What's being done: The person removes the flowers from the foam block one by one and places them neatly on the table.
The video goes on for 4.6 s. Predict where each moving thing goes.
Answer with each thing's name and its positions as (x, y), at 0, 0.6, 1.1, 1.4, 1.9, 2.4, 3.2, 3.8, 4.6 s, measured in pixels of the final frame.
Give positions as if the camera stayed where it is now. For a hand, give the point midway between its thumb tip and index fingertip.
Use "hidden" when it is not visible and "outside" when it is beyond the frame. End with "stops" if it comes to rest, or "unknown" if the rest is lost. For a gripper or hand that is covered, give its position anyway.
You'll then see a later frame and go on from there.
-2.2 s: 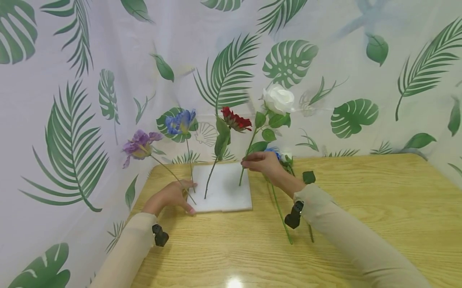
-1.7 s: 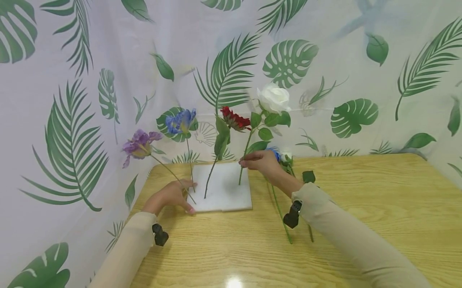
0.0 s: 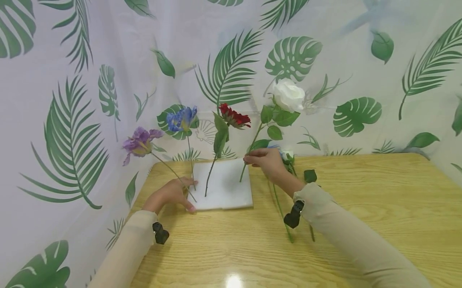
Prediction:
large white rose with leafy stem: (261, 125) (252, 126) (257, 122) (256, 122) (256, 121) (254, 122) (260, 124) stops

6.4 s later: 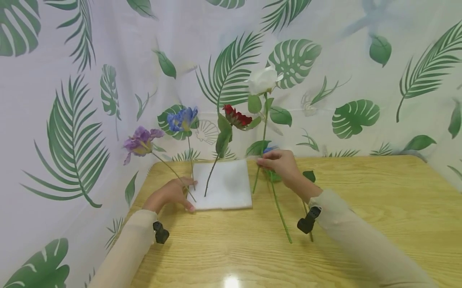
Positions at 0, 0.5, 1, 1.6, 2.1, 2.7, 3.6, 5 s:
large white rose with leafy stem: (266, 123) (278, 125) (291, 134) (311, 145) (319, 157) (325, 167) (324, 174) (323, 175)
right hand: (264, 159) (277, 162) (296, 170) (318, 178) (327, 188) (333, 196) (332, 201) (331, 197)

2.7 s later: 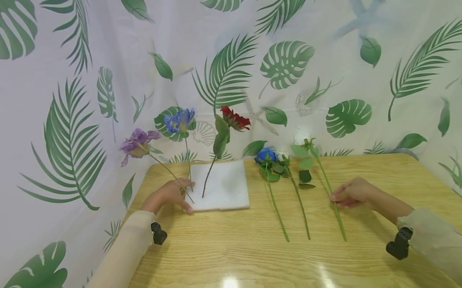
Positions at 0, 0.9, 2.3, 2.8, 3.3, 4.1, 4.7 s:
right hand: (329, 194) (328, 199) (327, 195) (315, 174) (274, 163) (232, 163) (221, 166)

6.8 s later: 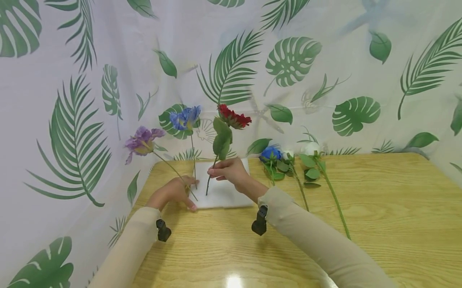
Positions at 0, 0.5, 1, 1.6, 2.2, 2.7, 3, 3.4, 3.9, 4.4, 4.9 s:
red flower with leafy stem: (222, 142) (221, 142) (221, 142) (221, 142) (223, 142) (222, 142) (224, 141) (228, 137) (230, 135) (236, 133) (254, 128)
right hand: (218, 167) (218, 168) (218, 169) (218, 168) (219, 168) (219, 168) (219, 167) (221, 164) (225, 164) (233, 164) (253, 160)

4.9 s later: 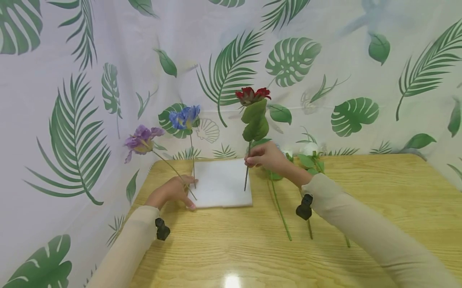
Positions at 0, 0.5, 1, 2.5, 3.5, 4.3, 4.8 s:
red flower with leafy stem: (253, 128) (277, 121) (307, 120) (349, 145) (349, 156) (347, 163) (346, 166)
right hand: (252, 159) (275, 153) (301, 151) (349, 173) (351, 179) (350, 184) (350, 186)

